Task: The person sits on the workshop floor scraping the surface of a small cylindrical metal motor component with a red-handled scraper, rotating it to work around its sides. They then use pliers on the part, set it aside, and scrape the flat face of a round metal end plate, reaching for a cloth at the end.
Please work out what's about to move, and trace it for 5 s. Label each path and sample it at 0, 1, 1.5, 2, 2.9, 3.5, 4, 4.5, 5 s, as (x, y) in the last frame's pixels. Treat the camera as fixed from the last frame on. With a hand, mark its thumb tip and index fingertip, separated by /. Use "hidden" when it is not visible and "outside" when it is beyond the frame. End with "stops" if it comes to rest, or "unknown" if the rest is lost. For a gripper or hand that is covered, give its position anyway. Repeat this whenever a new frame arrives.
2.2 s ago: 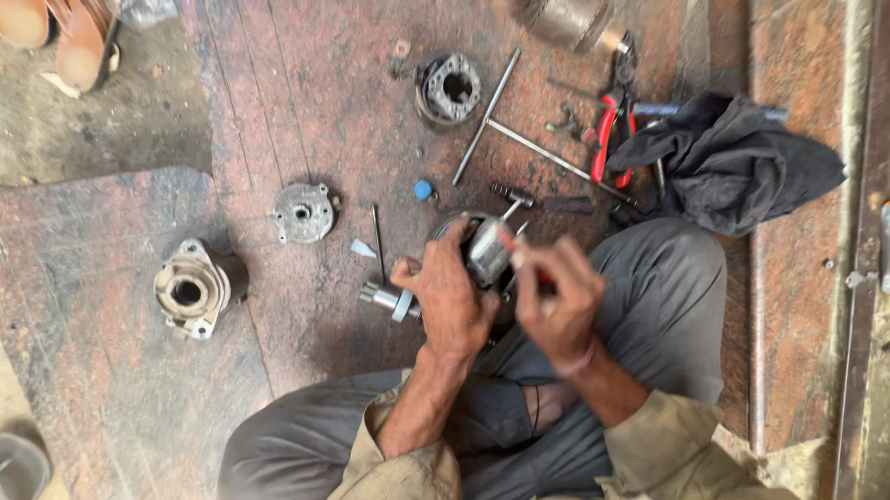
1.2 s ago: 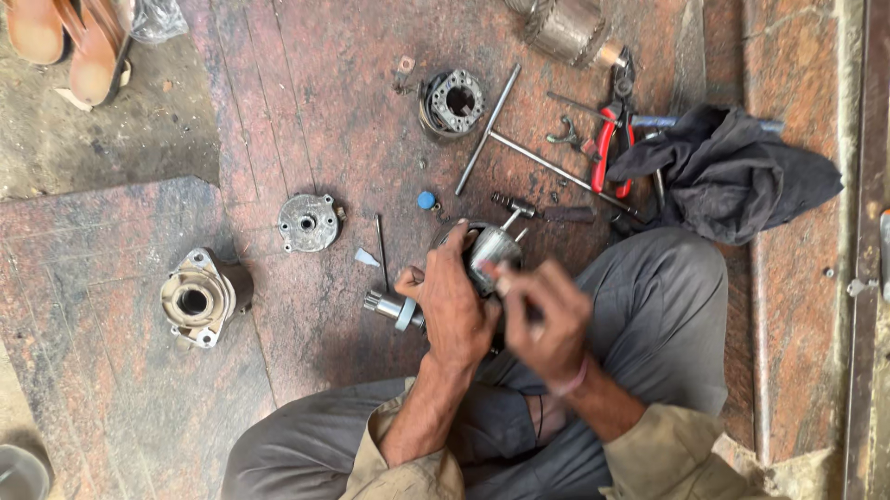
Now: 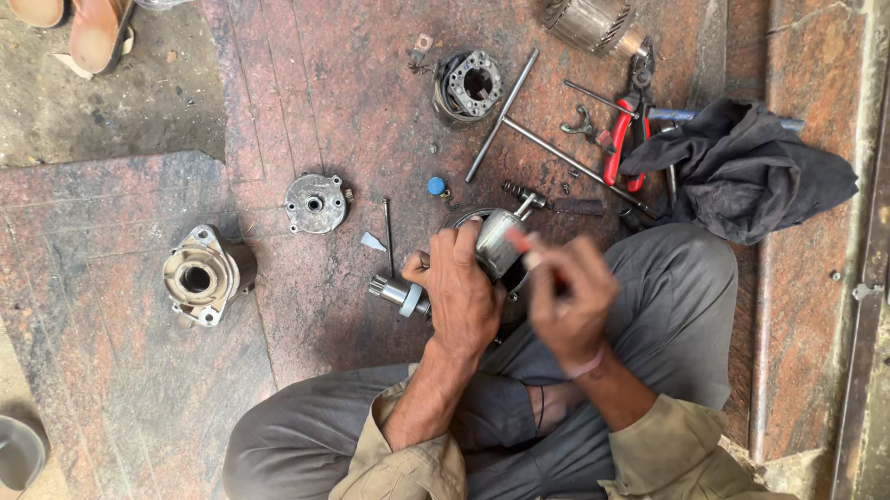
red-handled scraper: (545, 267) (525, 289) (532, 280) (537, 284) (530, 295) (532, 293) (531, 277) (515, 290) (541, 257)
left hand: (490, 284)/(474, 221) (486, 268)/(479, 237) (485, 272)/(481, 239) (490, 266)/(489, 251) (486, 274)/(482, 268) (488, 270)/(485, 265) (486, 270)/(487, 260) (487, 272)/(472, 256) (481, 282)/(459, 240)
right hand: (538, 256)/(524, 244) (520, 265)/(515, 261) (529, 258)/(522, 250) (531, 258)/(524, 251) (521, 284)/(518, 269) (523, 273)/(519, 262) (522, 259)/(517, 247) (509, 271)/(506, 259) (527, 249)/(526, 243)

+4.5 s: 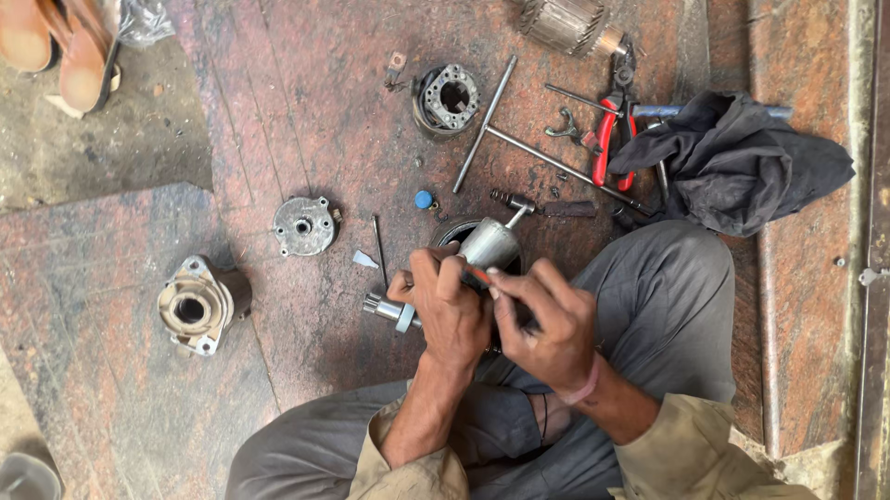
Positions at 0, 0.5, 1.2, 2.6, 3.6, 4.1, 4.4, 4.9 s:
small silver metal cylinder with two studs: (488, 247) (485, 256) (486, 256) (485, 261) (533, 327) (506, 285) (498, 286) (485, 246)
red-handled scraper: (510, 299) (535, 263) (508, 301) (533, 282) (627, 224) (560, 258) (546, 262) (541, 252)
left hand: (483, 280)/(467, 265) (478, 291)/(453, 250) (480, 267)/(453, 253) (501, 290)/(458, 259) (559, 364)/(480, 318) (534, 315)/(499, 278) (532, 318)/(480, 280) (497, 276)/(458, 232)
right hand: (503, 279)/(498, 268) (521, 255)/(519, 249) (506, 275)/(499, 273) (522, 271)/(516, 273) (627, 240)/(628, 220) (556, 271)/(531, 249) (536, 270)/(519, 252) (534, 250)/(538, 220)

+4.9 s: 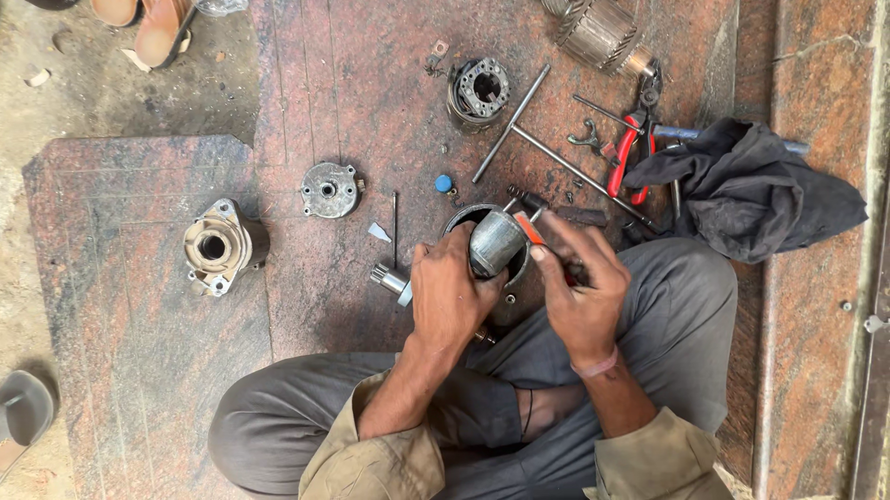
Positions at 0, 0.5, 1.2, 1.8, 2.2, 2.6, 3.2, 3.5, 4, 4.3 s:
red-handled scraper: (548, 251) (531, 275) (516, 275) (517, 273) (527, 268) (517, 274) (534, 260) (542, 255) (527, 261) (518, 268)
left hand: (502, 274)/(471, 225) (485, 274)/(477, 223) (483, 266)/(477, 220) (497, 258)/(480, 223) (502, 256)/(480, 224) (502, 253)/(480, 220) (513, 249)/(484, 225) (515, 248)/(486, 229) (507, 249)/(483, 230) (507, 247)/(479, 231)
right hand: (541, 249)/(549, 219) (520, 260)/(508, 237) (514, 252)/(511, 240) (506, 264)/(502, 249) (514, 254)/(512, 239) (509, 258)/(504, 248) (517, 252)/(518, 238) (522, 244)/(521, 236) (515, 245)/(515, 233) (510, 248)/(507, 239)

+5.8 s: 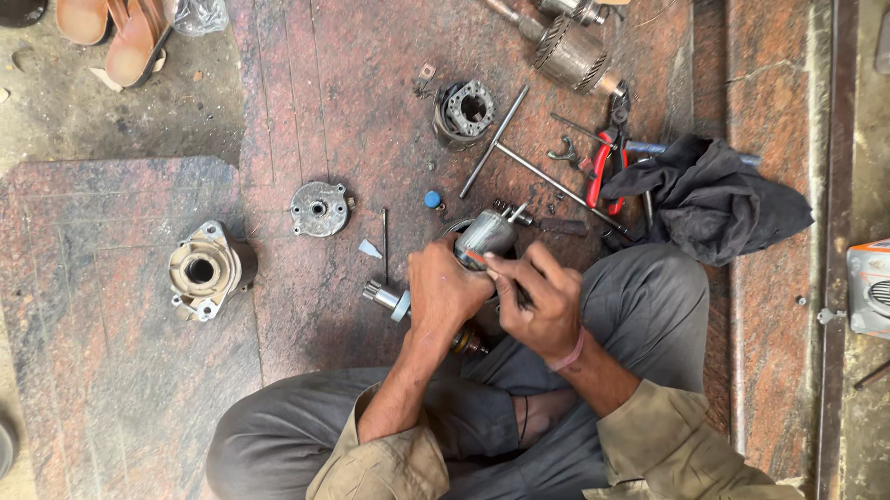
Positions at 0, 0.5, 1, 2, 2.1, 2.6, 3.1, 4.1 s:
small silver metal cylinder with two studs: (484, 239) (483, 240) (471, 243) (454, 250) stops
red-handled scraper: (508, 281) (532, 261) (519, 266) (516, 232) stops
left hand: (492, 256)/(468, 247) (500, 267)/(471, 242) (490, 269)/(456, 236) (472, 263)/(447, 240) (470, 266)/(442, 242) (472, 264)/(448, 240) (468, 265)/(446, 244) (474, 271)/(440, 230)
right hand: (497, 268)/(492, 259) (517, 252)/(511, 248) (514, 246)/(511, 239) (492, 237)/(490, 223) stops

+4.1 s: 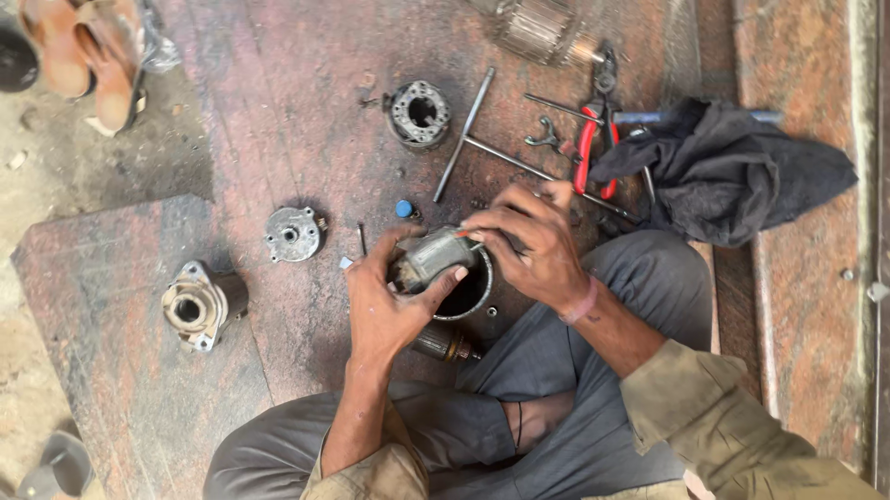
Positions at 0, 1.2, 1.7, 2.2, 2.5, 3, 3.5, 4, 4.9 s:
small silver metal cylinder with two studs: (437, 256) (443, 251) (446, 250) (444, 247) (445, 248) (447, 248) (449, 247) (448, 246) (458, 247)
red-handled scraper: (499, 232) (499, 237) (507, 250) (508, 251) (504, 241) (509, 234) (509, 247) (509, 241) (512, 232)
left hand: (459, 276)/(422, 236) (425, 224)/(415, 234) (427, 220)/(414, 226) (421, 214)/(410, 226) (409, 219)/(405, 222) (412, 210)/(406, 238) (414, 214)/(406, 238) (411, 211)/(405, 239) (429, 200)/(420, 226)

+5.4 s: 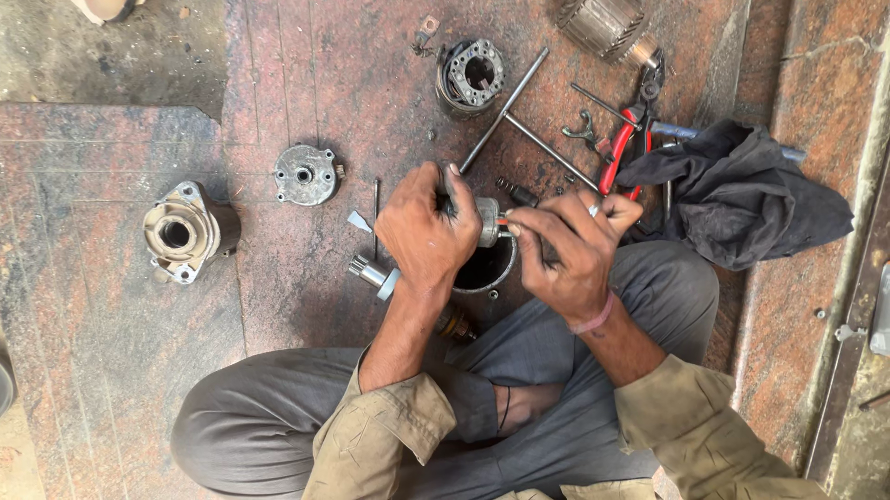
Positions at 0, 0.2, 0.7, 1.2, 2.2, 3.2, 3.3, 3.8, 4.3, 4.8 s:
small silver metal cylinder with two studs: (478, 222) (480, 222) (481, 221) (482, 214) (473, 185) (488, 196) (493, 199) stops
red-handled scraper: (535, 233) (537, 228) (538, 224) (530, 250) (558, 192) (541, 209) (547, 191) (550, 194) stops
left hand: (452, 168)/(440, 190) (451, 168)/(441, 192) (453, 167)/(441, 192) (451, 151)/(444, 170) (447, 141)/(436, 181) (483, 157)/(465, 157) (483, 161)/(468, 163) stops
right hand: (514, 219)/(512, 216) (516, 217)/(512, 215) (518, 216)/(515, 212) (514, 238)/(507, 232) (531, 190)/(541, 179) (518, 201)/(523, 192) (521, 191)/(524, 185) stops

